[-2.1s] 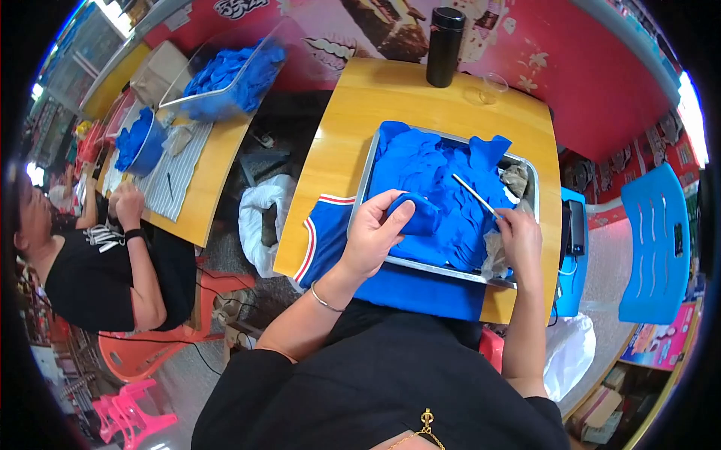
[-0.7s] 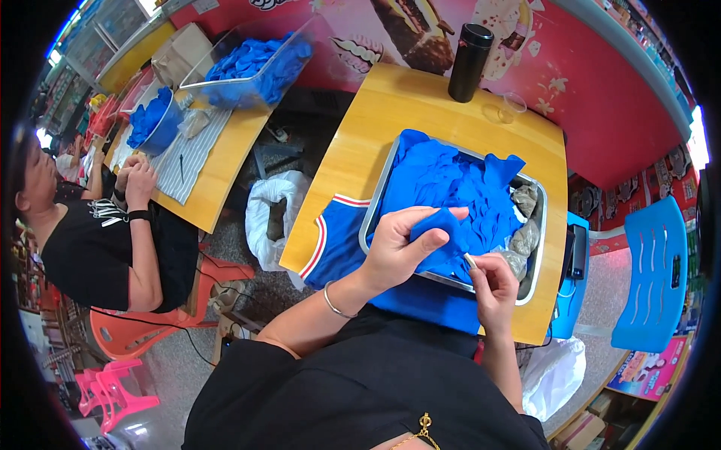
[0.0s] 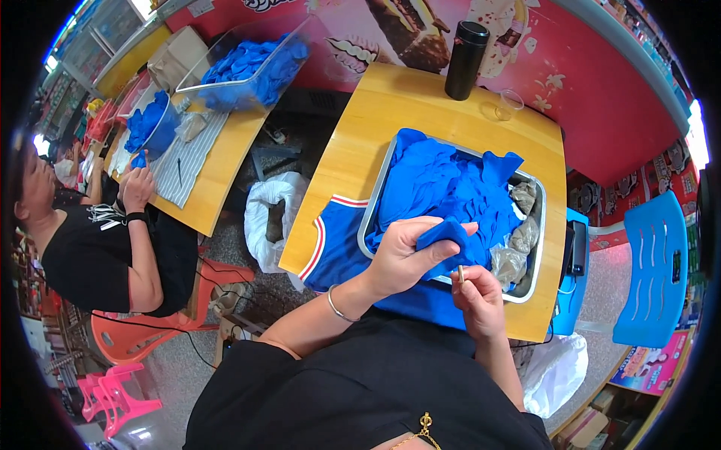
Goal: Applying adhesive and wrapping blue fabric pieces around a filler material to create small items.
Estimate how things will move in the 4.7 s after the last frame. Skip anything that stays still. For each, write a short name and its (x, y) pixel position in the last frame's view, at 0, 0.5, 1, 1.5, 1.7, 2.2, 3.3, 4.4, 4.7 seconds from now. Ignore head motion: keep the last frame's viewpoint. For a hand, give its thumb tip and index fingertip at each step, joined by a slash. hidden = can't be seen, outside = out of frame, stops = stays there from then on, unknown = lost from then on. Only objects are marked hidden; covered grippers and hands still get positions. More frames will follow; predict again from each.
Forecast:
blue fabric piece: (447, 245) (431, 251) (433, 255) (429, 249) (433, 250) (428, 247) (443, 256) (437, 257) (444, 253)
left hand: (461, 247)/(469, 229) (444, 242)/(454, 223) (423, 239)/(456, 225) (435, 228)/(447, 220) (432, 224)/(451, 219) (424, 223)/(443, 221) (469, 253)/(472, 240) (453, 225)/(468, 232) (437, 240)/(454, 224)

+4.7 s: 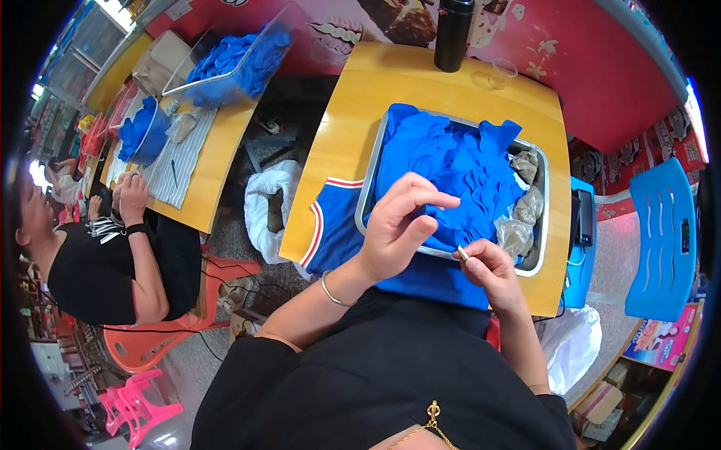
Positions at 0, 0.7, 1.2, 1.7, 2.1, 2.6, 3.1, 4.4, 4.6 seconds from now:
blue fabric piece: (443, 228) (431, 235) (430, 230) (425, 237) (421, 236) (429, 231) (438, 221) (432, 212) (431, 205)
thin pale wooden stick: (462, 253) (456, 251) (453, 250) (446, 257) (446, 255) (449, 259) (460, 237) (456, 232) (461, 231)
left hand: (434, 215)/(452, 197) (458, 223)/(454, 207) (428, 211)/(422, 199) (425, 223)/(430, 206) (409, 217)/(433, 211) (431, 223)/(433, 212) (442, 207)/(445, 179) (437, 203)/(442, 180) (437, 198)/(443, 172)
right hand: (468, 261)/(462, 258) (462, 260)/(460, 254) (461, 261)/(457, 256) (455, 268)/(448, 261) (453, 269)/(446, 262) (455, 264)/(448, 259) (465, 248)/(464, 239) (462, 243)/(454, 236) (466, 244)/(465, 235)

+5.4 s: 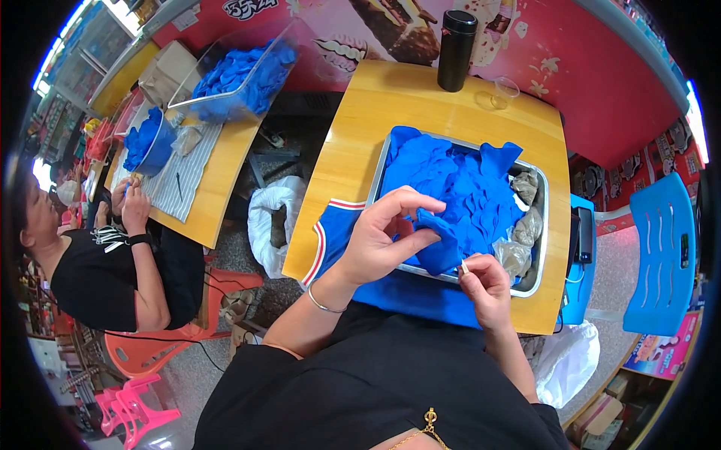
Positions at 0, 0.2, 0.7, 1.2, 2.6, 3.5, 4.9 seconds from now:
blue fabric piece: (438, 243) (444, 242) (440, 253) (443, 261) (427, 256) (392, 238) (393, 266)
thin pale wooden stick: (464, 267) (468, 267) (459, 271) (457, 278) (451, 269) (582, 219) (566, 230)
left hand: (438, 237)/(443, 211) (444, 241)/(450, 208) (436, 244)/(441, 230) (431, 248)/(436, 237) (429, 259)/(429, 242) (383, 219)/(378, 218) (382, 248)/(377, 250)
right hand: (465, 274)/(462, 266) (469, 273)/(468, 264) (465, 282)/(461, 273) (462, 286)/(454, 280) (462, 279)/(460, 271) (582, 239)/(581, 240) (571, 250)/(570, 255)

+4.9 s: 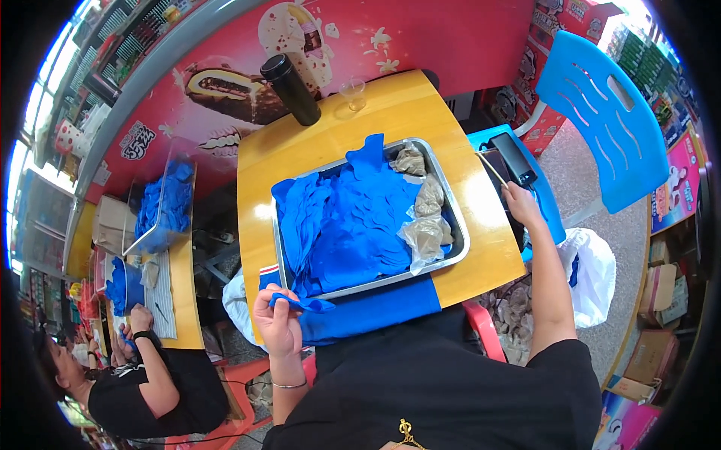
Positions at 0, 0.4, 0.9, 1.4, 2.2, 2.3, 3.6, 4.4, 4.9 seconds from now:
blue fabric piece: (303, 303) (313, 283) (318, 271) (314, 271) (317, 275) (316, 274) (320, 279) (323, 285) (316, 283)
thin pale wooden stick: (492, 170) (527, 142) (403, 253) (387, 260) (372, 276) stops
left hand: (284, 294)/(285, 297) (296, 275)/(296, 274) (316, 274)/(318, 261) (309, 276)/(309, 261) (316, 274)/(311, 262) (316, 273)/(308, 262) (319, 280)/(313, 271) (323, 296)/(314, 277) (314, 288)/(309, 275)
right hand: (509, 184)/(512, 188) (527, 167)/(521, 170) (432, 248)/(422, 238) (418, 253)/(409, 244) (382, 278)/(378, 280) (381, 278)/(377, 280) (378, 277)/(376, 272) stops

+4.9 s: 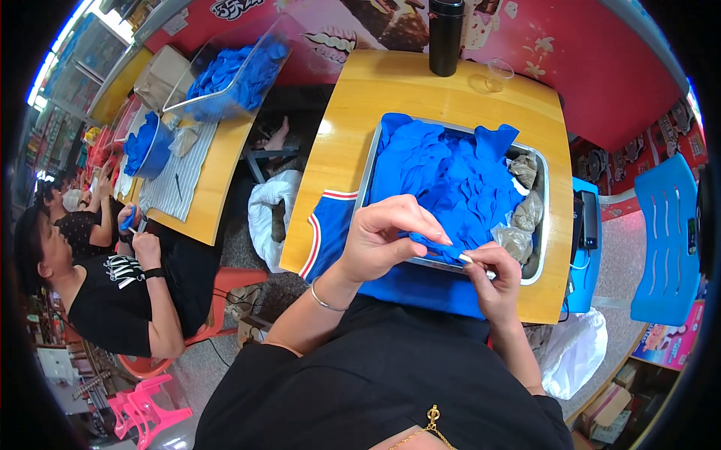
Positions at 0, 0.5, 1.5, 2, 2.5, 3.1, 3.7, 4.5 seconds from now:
blue fabric piece: (440, 250) (443, 253) (430, 240) (427, 244) (428, 249) (436, 249) (437, 238) (444, 245)
thin pale wooden stick: (466, 259) (464, 261) (451, 266) (447, 268) (443, 272) (462, 260) (463, 263) (462, 270)
left hand: (434, 253)/(437, 238) (431, 266)/(441, 243) (425, 241)/(434, 225) (422, 243)/(425, 232) (424, 243)/(420, 234) (428, 249)/(430, 241) (426, 241)/(425, 220) (428, 241)/(434, 228)
right hand: (466, 262)/(470, 256) (465, 263)/(472, 257) (456, 268)/(455, 266) (450, 273)/(446, 269) (447, 276)/(443, 273) (464, 261)/(469, 254) (464, 268)/(462, 263) (463, 270)/(461, 266)

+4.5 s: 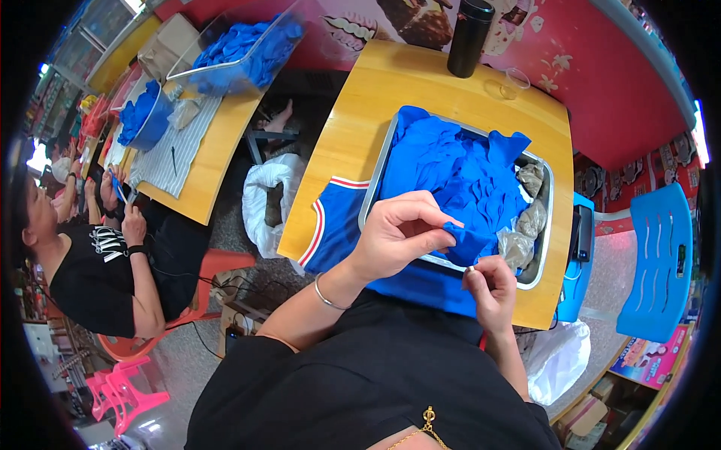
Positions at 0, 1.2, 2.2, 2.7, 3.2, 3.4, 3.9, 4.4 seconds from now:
blue fabric piece: (465, 243) (459, 244) (465, 262) (471, 260) (457, 255) (468, 243) (464, 241) (455, 243)
left hand: (449, 238)/(457, 225) (450, 243)/(455, 226) (453, 261)/(458, 252) (462, 266)/(469, 240) (457, 253)/(464, 235) (458, 244)/(464, 224) (463, 237)/(463, 225) (451, 240)/(456, 218)
right hand: (471, 270)/(470, 265) (472, 272)/(470, 263) (463, 284)/(461, 280) (467, 276)/(473, 270) (463, 278)/(461, 270) (465, 272)/(462, 266) (469, 265)/(471, 257) (463, 268)/(462, 261)

